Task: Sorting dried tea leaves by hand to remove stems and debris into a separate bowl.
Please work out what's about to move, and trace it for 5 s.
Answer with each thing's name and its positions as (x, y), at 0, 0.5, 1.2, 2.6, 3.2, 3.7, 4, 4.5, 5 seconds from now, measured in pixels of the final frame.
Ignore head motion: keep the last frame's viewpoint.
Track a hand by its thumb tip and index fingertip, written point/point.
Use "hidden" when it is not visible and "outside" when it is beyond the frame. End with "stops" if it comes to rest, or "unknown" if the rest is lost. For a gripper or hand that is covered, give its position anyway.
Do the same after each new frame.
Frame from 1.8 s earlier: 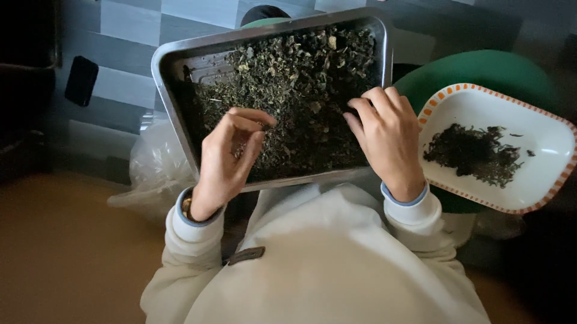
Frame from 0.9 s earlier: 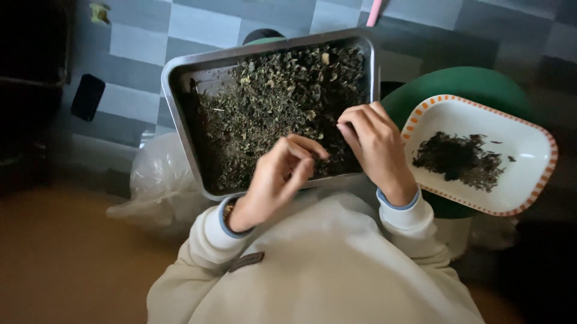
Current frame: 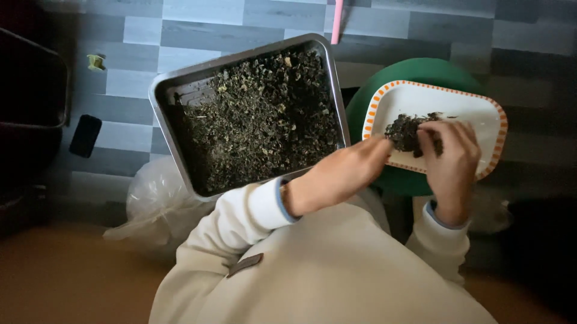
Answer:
left hand: (380, 162)/(380, 163) (426, 138)/(434, 140) (303, 159)/(300, 153) (275, 163)/(255, 148) (274, 135)/(260, 132) (264, 129)/(256, 130) (262, 129)/(256, 129) (268, 134)/(266, 129) (262, 133)/(258, 129)
right hand: (421, 126)/(422, 127) (450, 125)/(447, 126) (319, 144)/(322, 135) (295, 133)/(299, 125) (289, 117)/(292, 113) (287, 124)/(289, 116) (287, 121)/(289, 113) (282, 129)/(280, 125) (277, 100)/(273, 103)

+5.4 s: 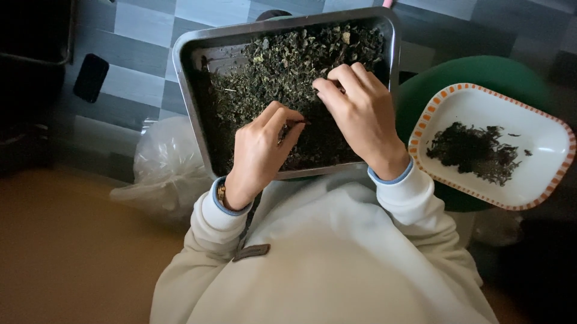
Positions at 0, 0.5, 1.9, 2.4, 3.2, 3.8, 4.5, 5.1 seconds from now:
left hand: (301, 122)/(299, 119) (301, 121)/(299, 119) (300, 116)/(300, 113) (294, 117)/(290, 114) (297, 116)/(294, 117) (309, 123)/(305, 123) (420, 172)/(417, 167) (437, 172)/(442, 178)
right hand: (319, 87)/(318, 88) (321, 92)/(321, 88) (321, 85)/(321, 84) (304, 96)/(319, 91) (305, 94)/(311, 97) (349, 115)/(350, 120) (510, 170)/(513, 177) (502, 171)/(502, 181)

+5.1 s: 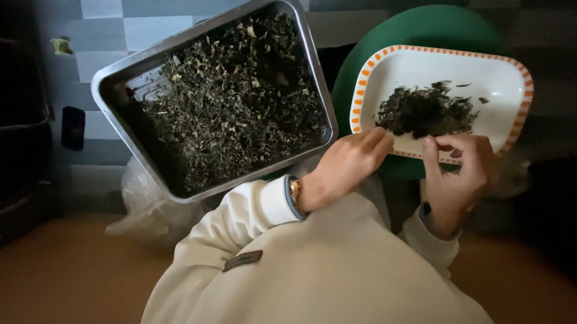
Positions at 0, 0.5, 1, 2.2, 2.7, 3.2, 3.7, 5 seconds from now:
left hand: (379, 148)/(381, 153) (370, 147)/(375, 149) (256, 131)/(248, 135) (242, 156)/(224, 156) (233, 144)/(223, 148) (241, 154)/(239, 159) (246, 155)/(247, 154) (255, 159)/(250, 161)
right hand: (437, 132)/(438, 143) (410, 125)/(413, 131) (307, 127)/(311, 125) (378, 119)/(380, 124) (343, 143)/(354, 145) (330, 145)/(339, 147) (325, 145)/(332, 146) (283, 150)/(279, 153)

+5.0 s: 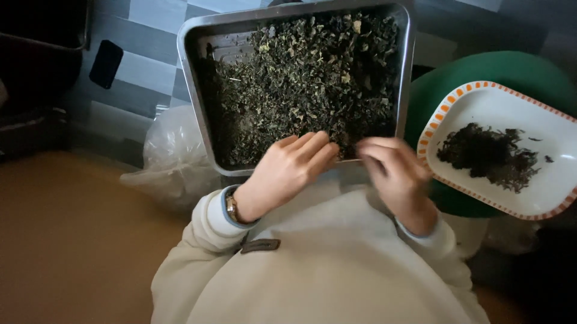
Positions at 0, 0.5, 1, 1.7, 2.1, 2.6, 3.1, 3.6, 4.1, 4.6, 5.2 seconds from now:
left hand: (336, 150)/(330, 150) (262, 74)/(263, 68) (269, 75)/(265, 74) (319, 155)/(319, 156) (296, 120)/(299, 125) (250, 59)/(265, 61) (303, 126)/(308, 123) (330, 159)/(331, 156) (262, 57)/(266, 45) (272, 50)/(278, 44) (282, 61)/(278, 53)
right hand: (358, 148)/(357, 151) (507, 149)/(508, 148) (455, 139)/(457, 143) (323, 154)/(323, 153) (337, 144)/(341, 141) (505, 160)/(505, 155) (367, 151)/(370, 147) (336, 153)/(337, 155) (473, 153)/(476, 152) (504, 163)/(506, 165) (493, 158)/(495, 160)

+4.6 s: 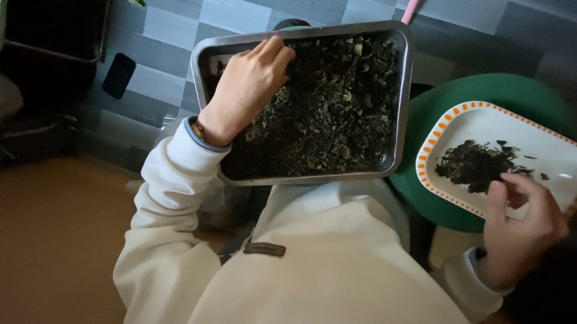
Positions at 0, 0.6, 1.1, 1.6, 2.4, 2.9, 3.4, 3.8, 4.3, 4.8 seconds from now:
small dried tea leaf piece: hidden hidden (283, 92) (317, 131) hidden hidden hidden hidden hidden hidden
left hand: (279, 64)/(284, 59) (288, 75)/(284, 67) (284, 104)/(284, 86) (312, 136)/(318, 123) (328, 147)/(326, 151) (305, 73)/(306, 56) (316, 136)/(331, 107) (322, 167)/(331, 151) (307, 139)/(299, 111) (311, 144)/(303, 107)
right hand: (502, 175)/(505, 178) (492, 170)/(493, 173) (429, 165)/(431, 168) (336, 136)/(326, 115) (335, 146)/(331, 142) (485, 149)/(487, 149) (503, 152)/(500, 152) (384, 141)/(388, 135) (320, 111)/(317, 94) (316, 95)/(315, 91)

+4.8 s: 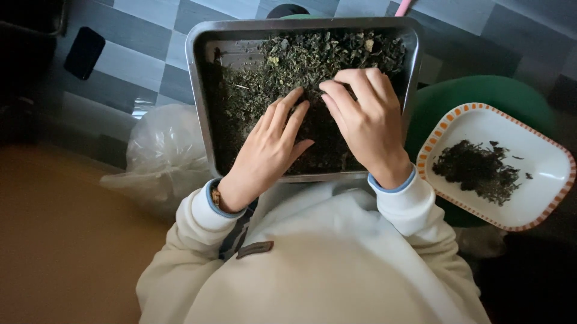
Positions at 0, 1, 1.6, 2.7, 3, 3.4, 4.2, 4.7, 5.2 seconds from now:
left hand: (314, 140)/(309, 102) (319, 138)/(315, 95) (317, 136)/(317, 96) (318, 139)/(319, 99) (317, 138)/(320, 100) (319, 139)/(319, 98) (320, 146)/(320, 101) (344, 169)/(357, 136) (341, 162)/(363, 137)
right hand: (324, 90)/(323, 86) (327, 94)/(333, 98) (431, 140)/(437, 145) (446, 150)/(452, 154) (431, 150)/(435, 153) (431, 150)/(434, 155) (425, 151)/(430, 155) (359, 131)/(363, 132) (363, 129)/(362, 127)

